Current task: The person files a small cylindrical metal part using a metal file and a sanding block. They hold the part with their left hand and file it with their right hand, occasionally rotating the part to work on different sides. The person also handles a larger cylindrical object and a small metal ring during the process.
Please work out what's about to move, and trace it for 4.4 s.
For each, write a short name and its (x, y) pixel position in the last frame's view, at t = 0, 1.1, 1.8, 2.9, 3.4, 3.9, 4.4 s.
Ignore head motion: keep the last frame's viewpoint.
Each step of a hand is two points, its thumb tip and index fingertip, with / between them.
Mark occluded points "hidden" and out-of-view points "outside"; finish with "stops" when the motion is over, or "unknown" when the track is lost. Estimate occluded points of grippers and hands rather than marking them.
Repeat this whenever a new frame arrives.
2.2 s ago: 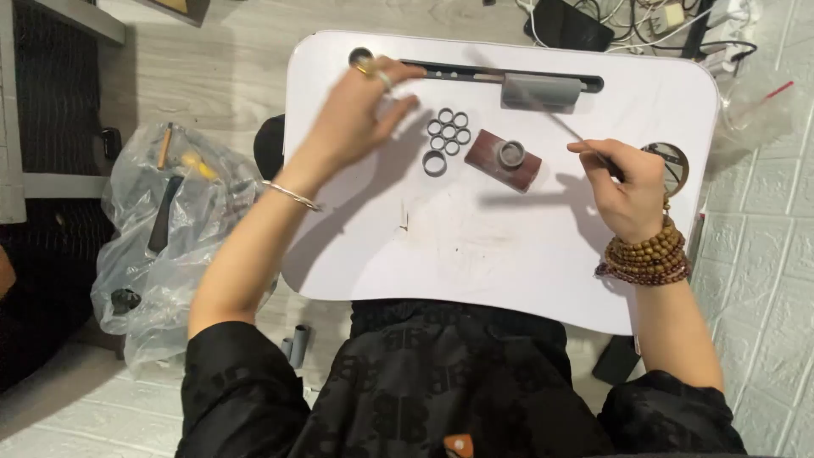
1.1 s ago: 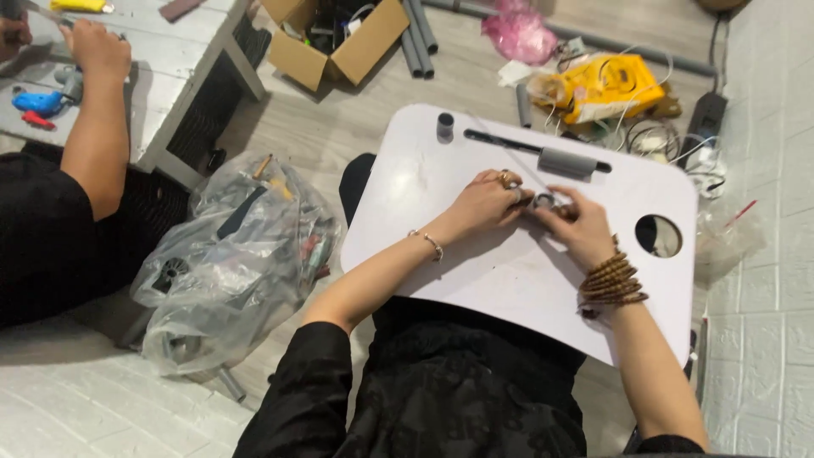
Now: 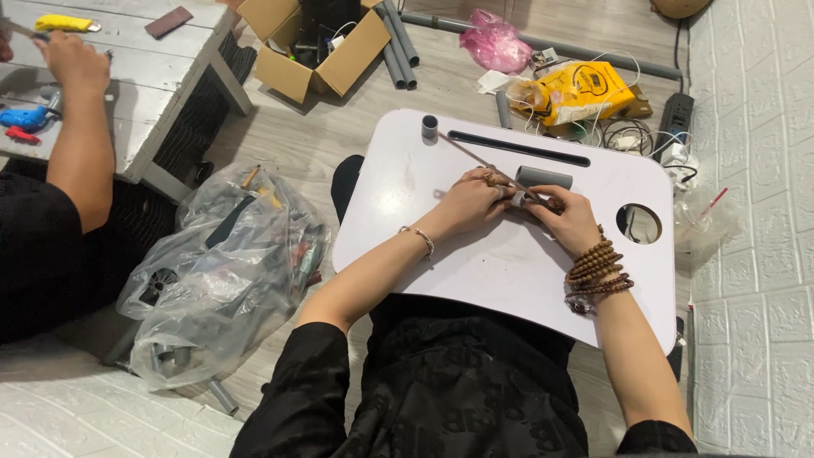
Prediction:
long flat metal blade with black handle: (490, 167) (511, 147) (512, 143) (512, 144) (517, 137) stops
reddish-brown sandpaper piece: hidden (527, 200) (534, 200) (542, 205) (549, 201) (555, 207) (542, 209)
thick grey pipe ring: (520, 198) (546, 200) hidden (555, 203) (560, 193) stops
wide grey pipe section: (544, 178) (539, 178) (538, 183) (564, 177) stops
left hand: (508, 206)/(514, 194) (520, 207)/(512, 190) (511, 194)/(522, 187) (522, 202)/(531, 200) (512, 207)/(535, 203) (512, 218)/(528, 220) (511, 229)/(519, 224)
right hand: (529, 209)/(530, 191) (546, 188)/(552, 181) (552, 187)/(551, 183) (554, 186)/(549, 187) (562, 180)/(551, 187) (562, 180)/(549, 193) (567, 178)/(554, 186)

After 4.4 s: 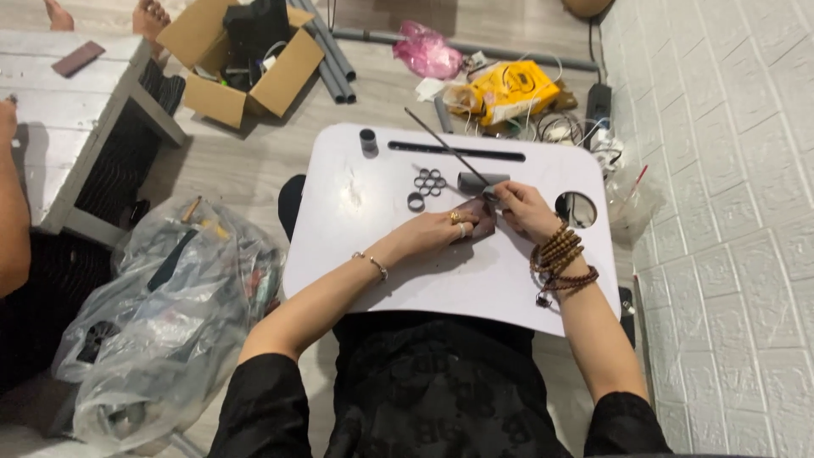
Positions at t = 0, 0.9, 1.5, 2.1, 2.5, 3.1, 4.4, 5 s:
long flat metal blade with black handle: (452, 150) (448, 158) (449, 167) (439, 186) (443, 180) (438, 194) (433, 182) (456, 156)
reddish-brown sandpaper piece: (474, 218) (470, 222) (459, 219) (459, 224) (464, 227) (466, 232) stops
thick grey pipe ring: (491, 198) (487, 203) (490, 210) (485, 225) (485, 220) (481, 228) (471, 220) (473, 221)
thin grey pipe ring: (416, 201) (416, 201) (403, 194) (400, 192) (395, 197) stops
left hand: (458, 240)/(464, 235) (460, 232)/(462, 223) (435, 209)/(452, 198) (438, 208)/(452, 204) (436, 223)/(455, 201) (454, 229)/(453, 205) (462, 237)/(457, 208) (462, 238)/(460, 205)
right hand: (501, 186)/(492, 195) (492, 197)/(488, 198) (497, 204)/(492, 206) (489, 217)/(488, 226) (489, 210)/(488, 224) (480, 220)/(481, 222) (475, 214)/(475, 206) (492, 197)/(492, 197)

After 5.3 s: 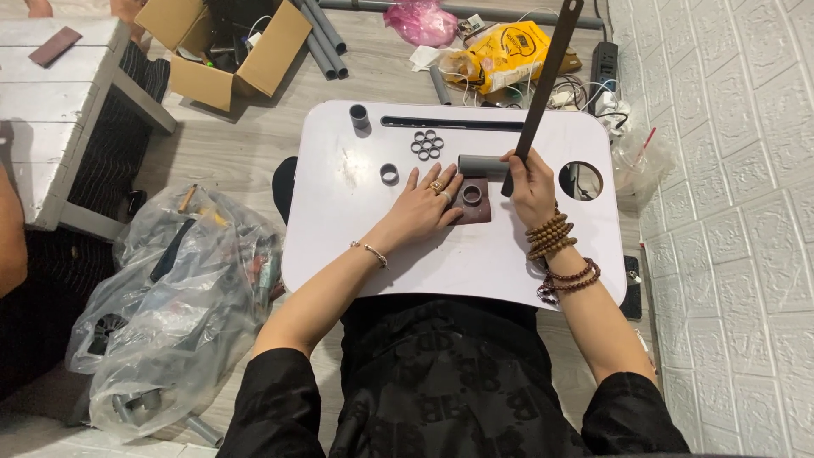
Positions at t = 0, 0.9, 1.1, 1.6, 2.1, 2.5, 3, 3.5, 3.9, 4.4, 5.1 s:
long flat metal blade with black handle: (542, 92) (514, 137) (525, 130) (564, 136) (557, 124) (577, 117) (578, 117) (585, 117) (567, 113) (514, 128) (495, 124)
right hand: (514, 155)/(500, 160) (472, 173)/(472, 172) (476, 172)/(476, 173) (491, 165)/(488, 172) (515, 156)/(513, 166) (534, 143)/(529, 156) (541, 138)/(531, 148) (553, 140)/(542, 135) (539, 149)/(533, 144) (534, 158)/(531, 148) (534, 157)/(539, 152)

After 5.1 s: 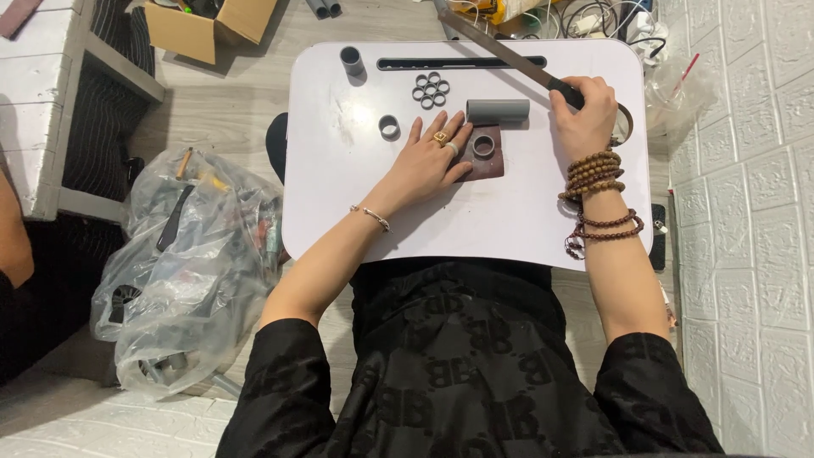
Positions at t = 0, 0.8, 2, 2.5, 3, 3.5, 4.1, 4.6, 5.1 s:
long flat metal blade with black handle: (509, 56) (549, 49) (555, 55) (553, 56) (552, 59) (551, 61) (550, 66) stops
right hand: (555, 95)/(561, 89) (594, 96)/(589, 78) (575, 102)/(575, 82) (571, 102)/(571, 82) (561, 104)/(566, 80) (556, 106)/(562, 85) stops

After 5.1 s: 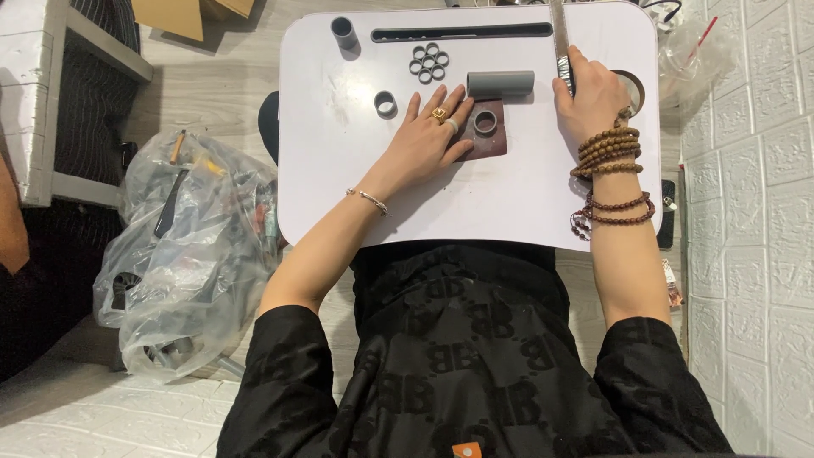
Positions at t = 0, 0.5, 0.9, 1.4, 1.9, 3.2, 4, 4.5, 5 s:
long flat metal blade with black handle: (558, 31) (557, 32) (557, 31) (569, 30) (589, 30) (567, 33) (567, 34) (569, 35) (575, 35)
right hand: (563, 78)/(574, 46) (561, 78)/(571, 51) (560, 79)/(567, 57) (578, 78)/(589, 60) (590, 75)/(602, 58) (574, 74)/(585, 42) (574, 75)/(584, 42) (576, 73)/(583, 42) (582, 72)/(589, 39)

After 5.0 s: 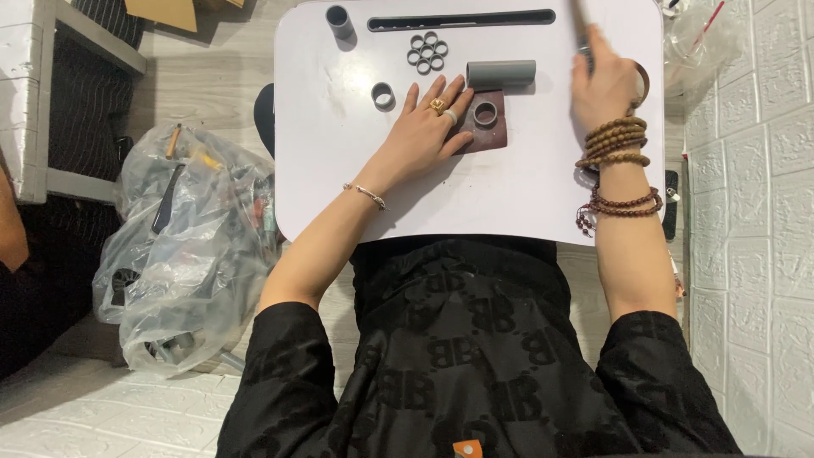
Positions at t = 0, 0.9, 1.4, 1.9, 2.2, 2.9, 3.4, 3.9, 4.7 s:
long flat metal blade with black handle: (579, 20) (571, 14) outside outside outside outside (525, 2) (523, 0) (525, 8)
right hand: (586, 59)/(593, 24) (580, 59)/(590, 22) (576, 53)/(590, 22) (571, 50)/(588, 14) (570, 51)/(587, 17) (555, 59)/(564, 24) (539, 74)/(550, 37) (539, 77)/(547, 40) (546, 65)/(548, 46)

